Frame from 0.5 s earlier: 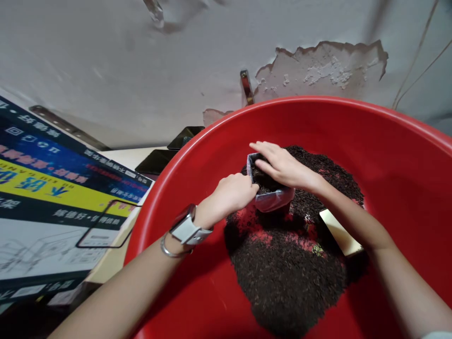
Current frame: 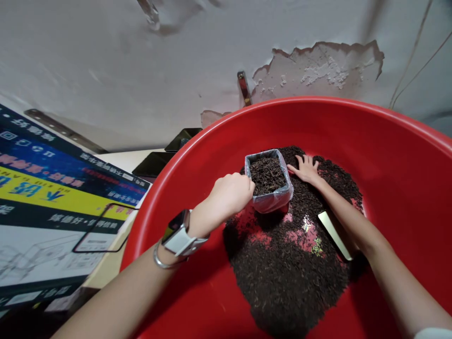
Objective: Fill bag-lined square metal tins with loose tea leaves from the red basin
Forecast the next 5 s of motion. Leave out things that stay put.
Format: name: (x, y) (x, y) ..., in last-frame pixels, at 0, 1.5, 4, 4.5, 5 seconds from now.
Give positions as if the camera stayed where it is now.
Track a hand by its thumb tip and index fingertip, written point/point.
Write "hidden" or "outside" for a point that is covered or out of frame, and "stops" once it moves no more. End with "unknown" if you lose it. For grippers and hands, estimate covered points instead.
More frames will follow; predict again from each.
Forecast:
red square metal tea tin: (269, 187) (270, 187) (278, 225) stops
clear plastic liner bag: (271, 196) (270, 196) (276, 203) (278, 188) (280, 177)
heap of dark loose tea leaves: (293, 254) (291, 255) (290, 285) stops
right hand: (289, 166)/(297, 156) (283, 173)/(286, 165) (297, 184)/(304, 189) (321, 164)/(335, 155) (325, 163)/(324, 146)

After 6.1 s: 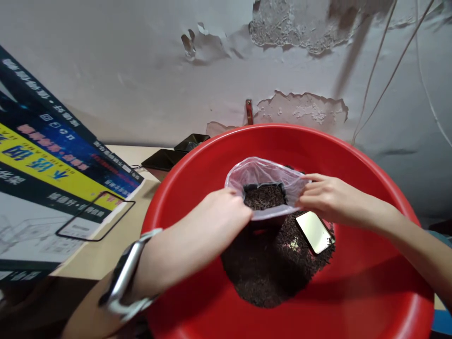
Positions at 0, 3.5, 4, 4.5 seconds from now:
clear plastic liner bag: (266, 186) (266, 197) hidden hidden
shiny gold tin lid: (314, 232) hidden hidden (268, 197)
left hand: (251, 212)/(257, 224) (249, 159)/(251, 160) (251, 160)/(249, 168) (273, 181)/(268, 184)
right hand: (303, 202)/(303, 216) (311, 183)/(312, 177) (241, 204)/(245, 198) unknown

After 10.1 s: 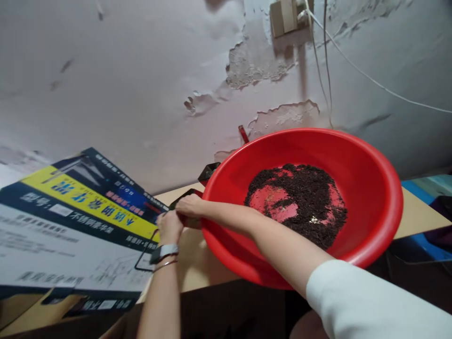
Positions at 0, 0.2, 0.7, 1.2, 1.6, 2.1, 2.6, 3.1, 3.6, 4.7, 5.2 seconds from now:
red square metal tea tin: (186, 207) (165, 201) (266, 175) (269, 182) (266, 182) (269, 179) (271, 176) (275, 180) (282, 182) (269, 174) (263, 180)
left hand: (181, 213)/(187, 216) (168, 203)/(169, 206) (268, 179)/(268, 180) (272, 189)/(270, 187) (269, 193)/(265, 193) (268, 185)/(266, 187) (269, 183)/(269, 187) (268, 187)/(271, 189) (281, 188)/(274, 191) (268, 181)/(264, 182) (262, 180)/(256, 183)
right hand: (179, 210)/(182, 210) (170, 198)/(172, 195) (276, 180)/(275, 177) (283, 183)/(284, 186) (284, 184)/(276, 181) (285, 182)/(281, 182) (286, 183)/(274, 180) (289, 189)/(283, 188) (294, 183)/(295, 181) (285, 167)/(285, 169) (287, 168)/(286, 170)

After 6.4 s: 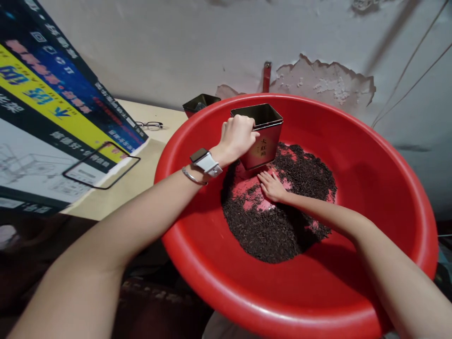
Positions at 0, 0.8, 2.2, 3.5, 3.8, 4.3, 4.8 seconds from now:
red square metal tea tin: (258, 137) (255, 138) (253, 144) (249, 140) stops
heap of dark loose tea leaves: (278, 213) (279, 214) (280, 214) (274, 217) (275, 222) stops
left hand: (258, 133)/(254, 132) (255, 136)/(251, 134) (254, 140)/(253, 129) (287, 160)/(285, 152) (285, 156)/(283, 149) (286, 154)/(284, 150) (290, 154)/(287, 149)
right hand: (261, 185)/(258, 176) (251, 188)/(248, 177) (273, 172)/(274, 162) (288, 160)/(287, 153) (298, 159)/(298, 151) (267, 180)/(270, 170) (295, 162)/(292, 153)

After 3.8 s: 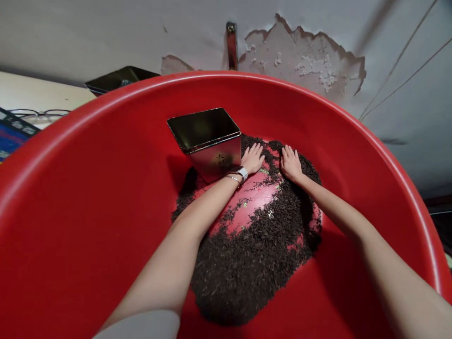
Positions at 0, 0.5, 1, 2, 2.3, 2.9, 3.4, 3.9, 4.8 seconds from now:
left hand: (264, 156)/(262, 147) (265, 153)/(263, 147) (270, 154)/(267, 146) (317, 212)/(312, 199) (289, 170)/(284, 160) (300, 193)/(293, 179) (288, 183)/(280, 168) (275, 160)/(287, 167) (288, 181)/(287, 176)
right hand: (280, 158)/(280, 149) (243, 188)/(247, 174) (277, 163)/(273, 151) (288, 151)/(287, 145) stops

